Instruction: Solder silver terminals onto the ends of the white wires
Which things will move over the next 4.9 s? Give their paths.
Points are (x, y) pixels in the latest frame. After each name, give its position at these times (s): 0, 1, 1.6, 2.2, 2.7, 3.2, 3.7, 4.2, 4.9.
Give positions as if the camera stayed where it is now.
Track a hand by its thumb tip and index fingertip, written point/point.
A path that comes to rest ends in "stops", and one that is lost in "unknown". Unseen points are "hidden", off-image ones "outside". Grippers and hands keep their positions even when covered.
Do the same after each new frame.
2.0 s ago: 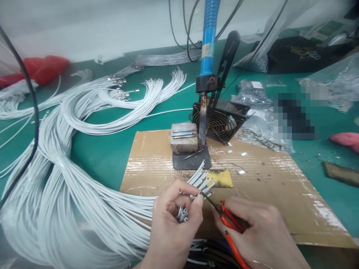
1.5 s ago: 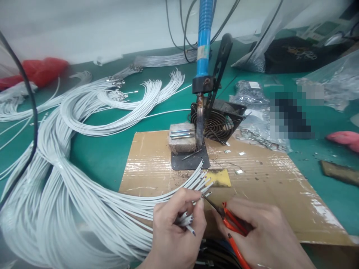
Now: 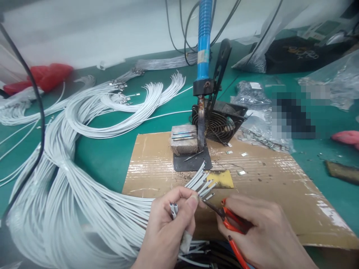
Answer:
red-handled scissors: (230, 221) (230, 223) (229, 223) (229, 224) (226, 222) (238, 206) (237, 215) (242, 212) (252, 208)
left hand: (200, 190)/(200, 209) (201, 190)/(199, 212) (204, 194)/(199, 205) (204, 193)/(202, 207) (201, 193)/(202, 208) (204, 189)/(204, 208) (207, 201)/(199, 217) (212, 208)/(206, 221) (208, 206)/(204, 214)
right hand: (225, 212)/(243, 232) (225, 216)/(246, 236) (223, 216)/(245, 233) (223, 214)/(242, 235) (226, 199)/(236, 225) (218, 197)/(230, 216) (209, 202)/(215, 222) (218, 202)/(215, 213) (229, 192)/(225, 195)

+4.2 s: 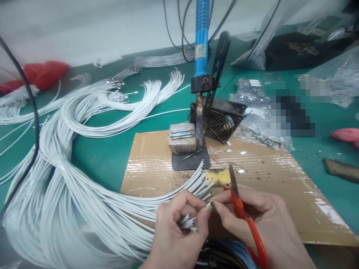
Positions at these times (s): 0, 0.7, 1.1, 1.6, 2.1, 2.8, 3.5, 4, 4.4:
red-handled scissors: (241, 211) (250, 207) (244, 209) (242, 213) (248, 229) (250, 218) (231, 225) stops
left hand: (211, 208)/(205, 220) (207, 206)/(203, 213) (204, 197)/(206, 217) (206, 202)/(201, 228) (212, 216)/(207, 238) (205, 200)/(208, 217) (202, 202)/(202, 207) (200, 200)/(203, 208) (200, 199)/(203, 210)
right hand: (216, 201)/(214, 212) (228, 191)/(224, 194) (215, 196)/(206, 193) (207, 205)/(199, 207) (223, 215)/(223, 233) (223, 204)/(255, 228) (219, 218)/(237, 244) (221, 217)/(245, 238) (222, 218)/(245, 236)

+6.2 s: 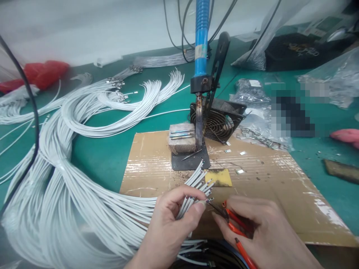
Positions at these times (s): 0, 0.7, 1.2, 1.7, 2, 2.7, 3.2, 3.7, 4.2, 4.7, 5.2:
red-handled scissors: (233, 224) (233, 224) (233, 224) (234, 225) (256, 211) (254, 213) (250, 214) (249, 215) (249, 214) (251, 216) (249, 219)
left hand: (203, 202)/(207, 204) (204, 200)/(207, 204) (205, 200)/(207, 204) (205, 201)/(208, 204) (204, 193)/(209, 202) (198, 194)/(209, 193) (201, 194)/(211, 196) (197, 193)/(200, 204) (201, 199)/(200, 208) (194, 191)/(197, 199) (197, 188)/(198, 203)
right hand: (217, 212)/(249, 235) (223, 214)/(248, 234) (221, 215)/(246, 238) (224, 216)/(247, 238) (235, 195)/(256, 221) (230, 200)/(253, 221) (227, 202)/(252, 222) (226, 200)/(258, 223) (226, 201)/(258, 223) (228, 200)/(258, 223) (227, 206)/(256, 230)

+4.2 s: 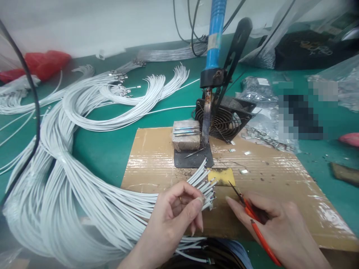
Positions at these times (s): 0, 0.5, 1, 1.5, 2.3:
red-handled scissors: (251, 214) (255, 217) (253, 220) (238, 225) (233, 223)
left hand: (205, 197)/(203, 206) (198, 189)/(200, 197) (201, 186)/(201, 201) (201, 189)/(206, 203) (206, 199)/(209, 211)
right hand: (229, 200)/(261, 223) (231, 200)/(261, 224) (229, 205)/(258, 230) (216, 209)/(247, 232) (222, 213)/(252, 236)

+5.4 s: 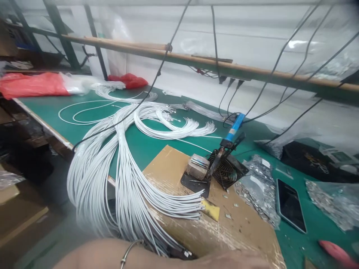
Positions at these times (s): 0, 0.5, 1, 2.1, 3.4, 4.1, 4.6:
large bundle of white wires: (128, 170) (128, 170) (128, 170) (143, 156) (145, 155) (144, 155) (139, 159)
yellow sponge: (210, 210) (210, 210) (210, 210) (222, 192) (212, 196) (214, 199) (262, 247)

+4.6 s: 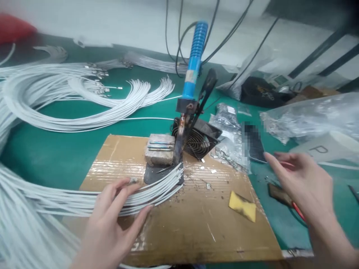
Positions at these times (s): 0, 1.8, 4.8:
large bundle of white wires: (36, 202) (38, 203) (20, 235)
left hand: (143, 203)/(141, 187) (144, 201)/(145, 190) (183, 230)/(179, 233)

